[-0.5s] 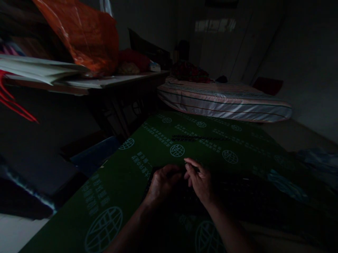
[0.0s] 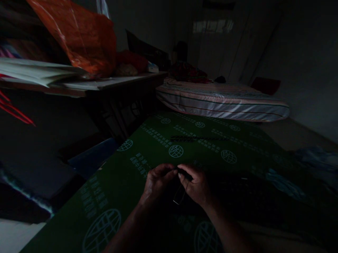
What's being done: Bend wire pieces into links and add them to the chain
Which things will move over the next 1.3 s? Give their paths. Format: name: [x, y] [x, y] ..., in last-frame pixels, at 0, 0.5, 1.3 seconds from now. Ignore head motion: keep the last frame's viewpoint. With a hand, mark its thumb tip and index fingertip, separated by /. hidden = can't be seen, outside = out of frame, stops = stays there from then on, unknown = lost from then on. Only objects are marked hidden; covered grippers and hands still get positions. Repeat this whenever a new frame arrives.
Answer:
wire-loop keycap puller: [183, 183] [185, 182] [204, 146]
small black keycap: [176, 170] [175, 172] [198, 148]
right hand: [181, 174]/[176, 168] [180, 177]/[173, 171] [198, 151]/[196, 147]

